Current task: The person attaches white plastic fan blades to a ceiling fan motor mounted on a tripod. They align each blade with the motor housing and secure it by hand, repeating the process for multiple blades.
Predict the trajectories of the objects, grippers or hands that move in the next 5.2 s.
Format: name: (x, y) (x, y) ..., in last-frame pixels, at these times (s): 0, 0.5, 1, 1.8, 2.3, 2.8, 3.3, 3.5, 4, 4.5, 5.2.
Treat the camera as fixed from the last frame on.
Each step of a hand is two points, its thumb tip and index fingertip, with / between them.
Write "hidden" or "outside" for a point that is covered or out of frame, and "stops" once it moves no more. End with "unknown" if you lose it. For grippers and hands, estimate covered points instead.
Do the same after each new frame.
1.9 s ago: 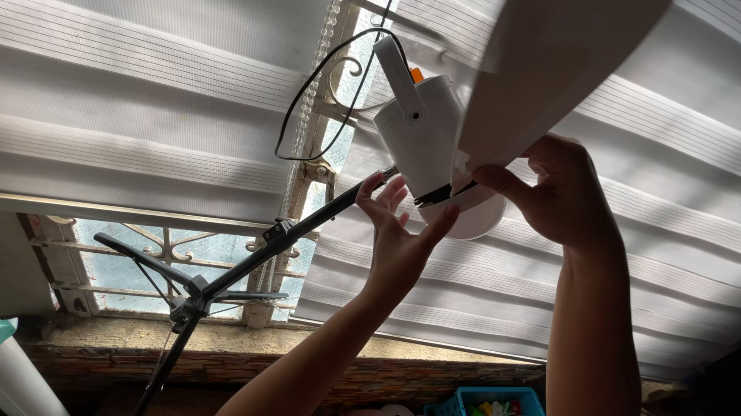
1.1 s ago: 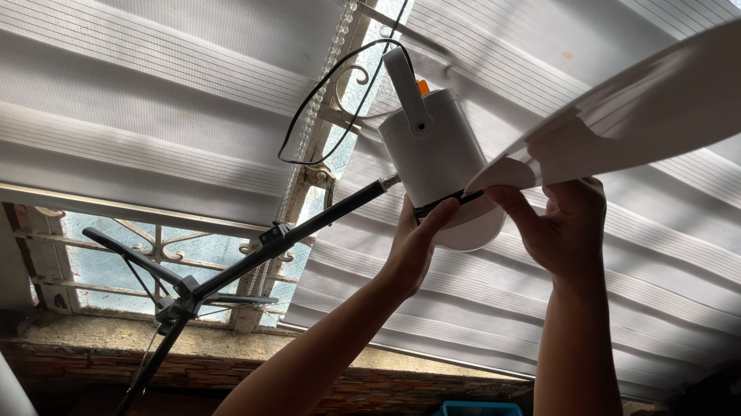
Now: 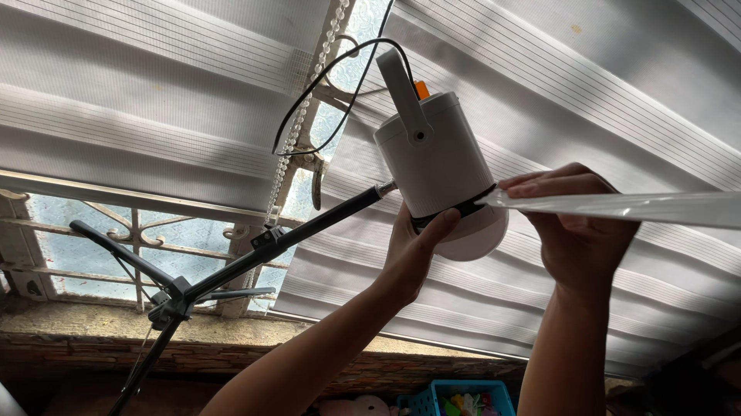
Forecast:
white fan motor housing: (440, 170) (440, 161) (439, 147) (435, 149) (437, 149) (433, 151) (426, 153) (426, 153) (442, 162) (429, 165) (434, 171)
white plastic fan blade: (631, 207) (645, 199) (675, 156) (633, 170) (626, 189) (619, 204) (649, 116) (649, 115) (621, 194) stops
left hand: (454, 218)/(444, 192) (453, 203)/(445, 182) (450, 186)/(444, 168) (448, 186)/(440, 170) (449, 185)/(443, 173) (445, 184)/(445, 175) (438, 179)/(435, 167) (438, 180)/(431, 166) (447, 196)/(439, 170) (462, 217)/(437, 196) (331, 105)/(356, 111)
right hand: (520, 200)/(531, 189) (526, 187)/(534, 186) (523, 167)/(534, 162) (502, 170)/(511, 167) (506, 172)/(518, 169) (495, 174)/(504, 171) (480, 161)/(500, 145) (480, 162)/(495, 152) (460, 237)/(514, 184) (456, 234)/(489, 181) (457, 238)/(490, 196)

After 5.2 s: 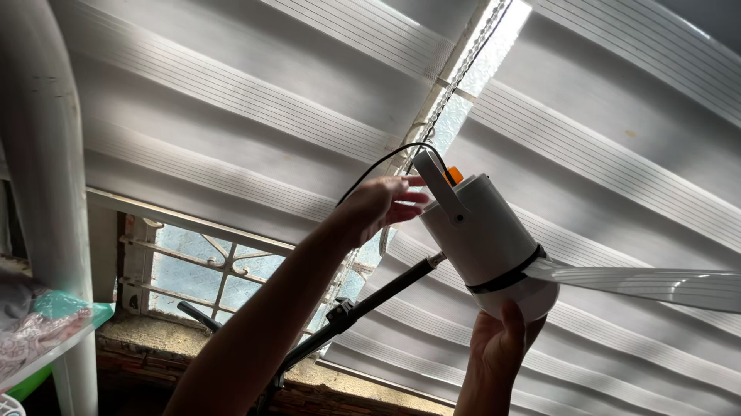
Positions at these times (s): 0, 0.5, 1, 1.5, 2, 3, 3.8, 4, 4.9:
white fan motor housing: (489, 243) (496, 248) (489, 245) (499, 235) (509, 210) (512, 239) (513, 215) (518, 215) (540, 213)
left hand: (404, 178)/(422, 183) (435, 150)/(440, 165) (424, 150)/(426, 145) (435, 125)/(440, 122) (467, 79)/(465, 74) (459, 132)/(460, 125) (445, 79)/(446, 87) (466, 77)/(459, 79) (494, 71)/(495, 63)
right hand: (506, 303)/(537, 268) (515, 307)/(545, 273) (509, 304)/(540, 271) (519, 288)/(554, 261) (551, 259)/(541, 236) (574, 293)/(551, 252) (564, 273)/(545, 237) (566, 275)/(550, 241) (591, 263)/(576, 231)

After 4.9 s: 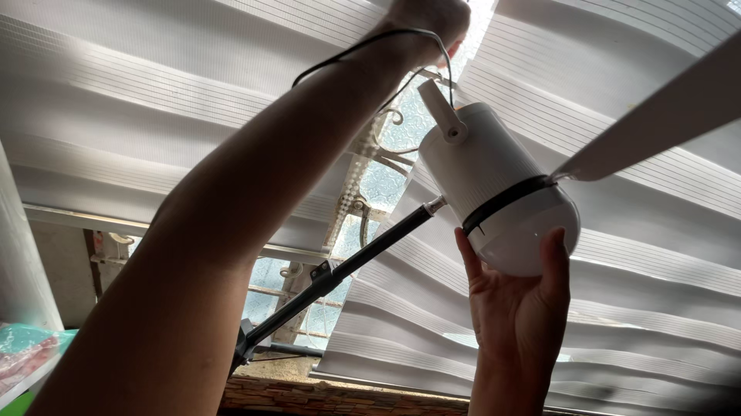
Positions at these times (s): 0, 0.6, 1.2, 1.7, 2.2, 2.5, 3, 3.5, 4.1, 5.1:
white fan motor housing: (498, 187) (491, 227) (484, 241) (502, 177) (499, 176) (502, 173) (502, 172) (480, 189) (475, 189) hidden
left hand: (437, 49)/(436, 40) (403, 128)/(402, 118) (401, 138)/(408, 135) (404, 99)/(403, 105) (416, 85)/(423, 82) (411, 82)/(410, 88) (390, 85)/(392, 84) (390, 91)/(388, 93) (409, 238)/(413, 202) outside
right hand: (555, 233)/(541, 202) (552, 279)/(530, 248) (546, 290)/(528, 259) (573, 210)/(557, 192) (563, 217)/(555, 191) (563, 213)/(556, 191) (567, 217)/(553, 192) (537, 240)/(527, 213) (527, 253)/(518, 223) (383, 366)/(392, 348)

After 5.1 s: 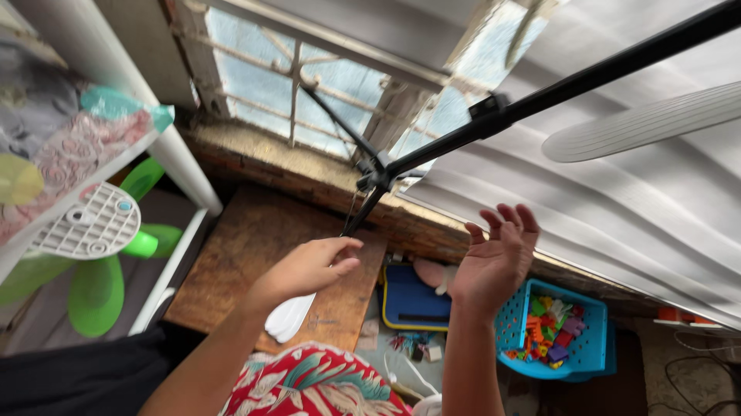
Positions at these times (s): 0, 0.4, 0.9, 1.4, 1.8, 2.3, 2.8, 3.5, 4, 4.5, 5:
white plastic fan blade: (289, 315) (288, 291) (286, 292) (312, 272) (435, 287) (566, 151) hidden hidden outside (450, 307) (414, 306)
left hand: (354, 262)/(357, 247) (286, 290)/(279, 280) (273, 273)/(270, 270) (292, 240)/(294, 227) (364, 262)/(388, 213) (534, 182)/(522, 151) outside outside outside (476, 215)/(472, 210) (379, 282)/(385, 283)
right hand: (508, 225)/(523, 207) (379, 253)/(385, 242) (365, 273)/(365, 265) (346, 283)/(358, 263) (436, 288)/(445, 279) outside outside outside outside (442, 271)/(465, 270) (384, 310)/(383, 315)

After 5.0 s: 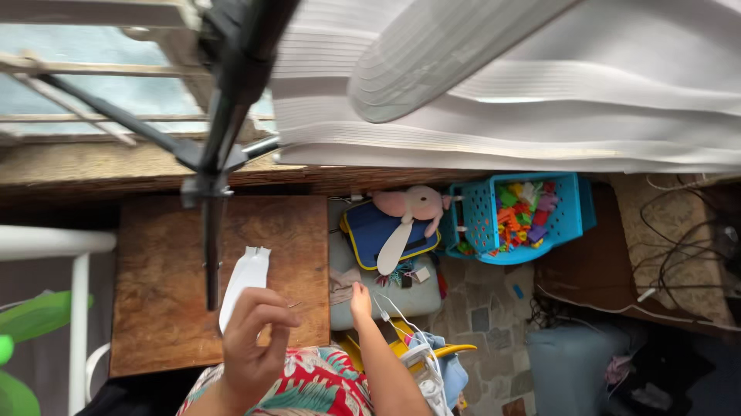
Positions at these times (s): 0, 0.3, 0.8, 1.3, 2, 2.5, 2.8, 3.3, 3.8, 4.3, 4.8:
white plastic fan blade: (395, 245) (395, 245) (395, 245) (380, 253) (394, 245) (429, 251) (429, 285) (427, 358) (73, 234) hidden (131, 342)
left hand: (290, 314)/(294, 317) (363, 318)/(374, 309) (388, 311)/(390, 293) (392, 294)/(390, 278) (393, 283)/(405, 271) (383, 265)/(392, 251) (446, 293)/(451, 273) (425, 407)/(490, 371) unknown
right hand: (359, 275)/(362, 277) (358, 266)/(362, 267) (403, 239)/(406, 238) (387, 256)/(402, 258) (397, 247)/(396, 248) (438, 275)/(436, 272) (429, 320)/(430, 306) outside outside unknown

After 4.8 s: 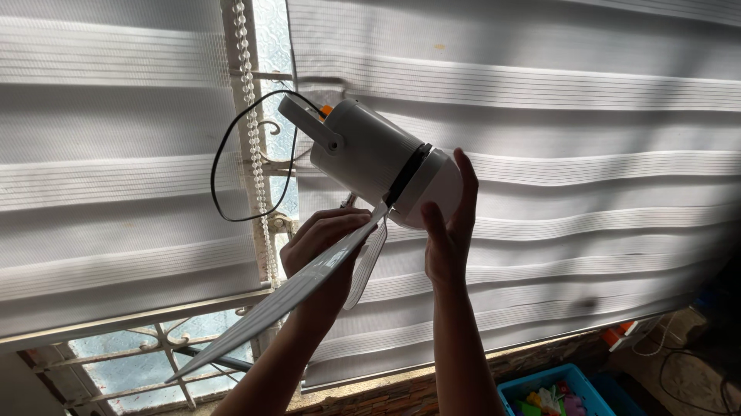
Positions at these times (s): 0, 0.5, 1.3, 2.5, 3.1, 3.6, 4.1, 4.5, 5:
white fan motor housing: (384, 162) (376, 167) (375, 166) (378, 165) (378, 162) (375, 163) (378, 166) (386, 159) (436, 172)
white plastic fan blade: (284, 300) (307, 312) (305, 312) (354, 310) (320, 308) (306, 305) (298, 304) (325, 315) (345, 297)
left hand: (371, 231)/(363, 218) (361, 248)/(360, 233) (358, 240)/(354, 233) (381, 245)/(380, 233) (374, 246)/(369, 226) (379, 220)/(374, 208) (380, 216)/(375, 209) (375, 235)/(373, 217) (338, 301)/(334, 280)
right hand: (426, 207)/(462, 154) (420, 208)/(453, 155) (416, 206)/(449, 155) (420, 205)/(453, 155) (418, 203)/(450, 154) (412, 207)/(442, 153) (409, 208)/(442, 156) (422, 210)/(449, 147) (434, 230)/(453, 194)

